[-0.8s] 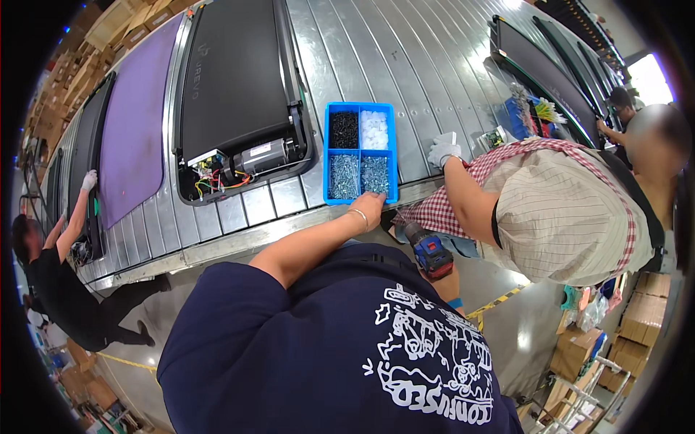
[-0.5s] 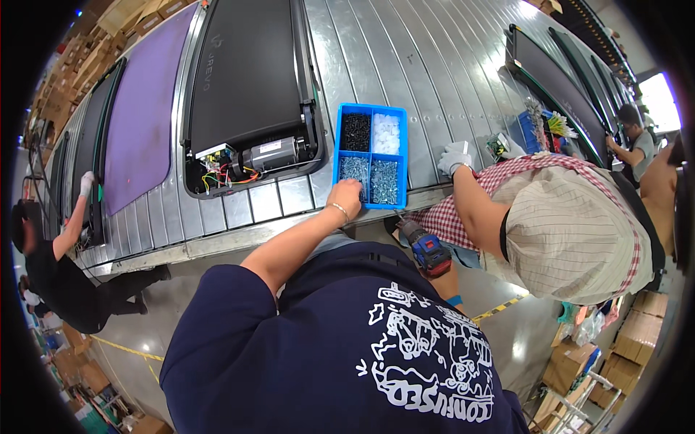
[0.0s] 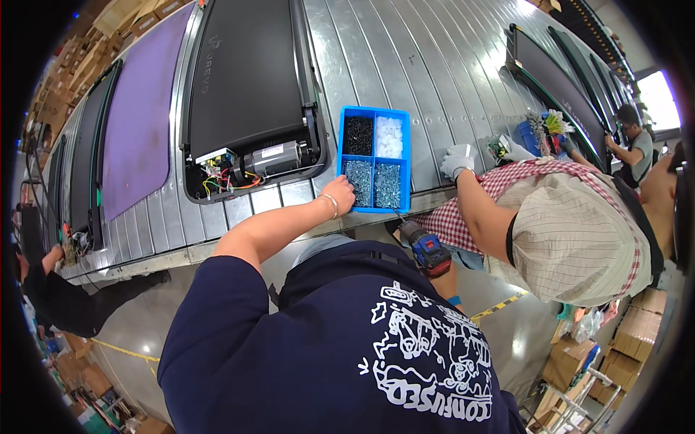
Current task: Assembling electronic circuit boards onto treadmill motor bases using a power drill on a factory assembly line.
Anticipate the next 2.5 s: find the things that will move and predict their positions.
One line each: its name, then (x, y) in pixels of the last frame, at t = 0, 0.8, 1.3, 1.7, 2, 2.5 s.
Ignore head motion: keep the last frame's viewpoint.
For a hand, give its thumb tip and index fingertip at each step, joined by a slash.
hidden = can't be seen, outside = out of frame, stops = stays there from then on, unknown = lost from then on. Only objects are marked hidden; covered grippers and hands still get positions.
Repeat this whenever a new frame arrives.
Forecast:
blue and red cordless drill: (428, 250) (383, 171) (403, 173) (382, 198) (385, 194) (389, 201)
small silver screw: hidden hidden (362, 153) (362, 159) (362, 164) (360, 168)
left hand: (345, 203)/(344, 200) (343, 215)/(350, 212) (351, 147)/(357, 149) (358, 155)/(360, 154) (358, 149)/(359, 152) (355, 148)/(357, 158)
right hand: (415, 268)/(423, 255) (377, 194)/(379, 187) (391, 197)/(395, 188) (381, 215)/(392, 210) (377, 216)/(388, 210) (380, 222)/(389, 214)

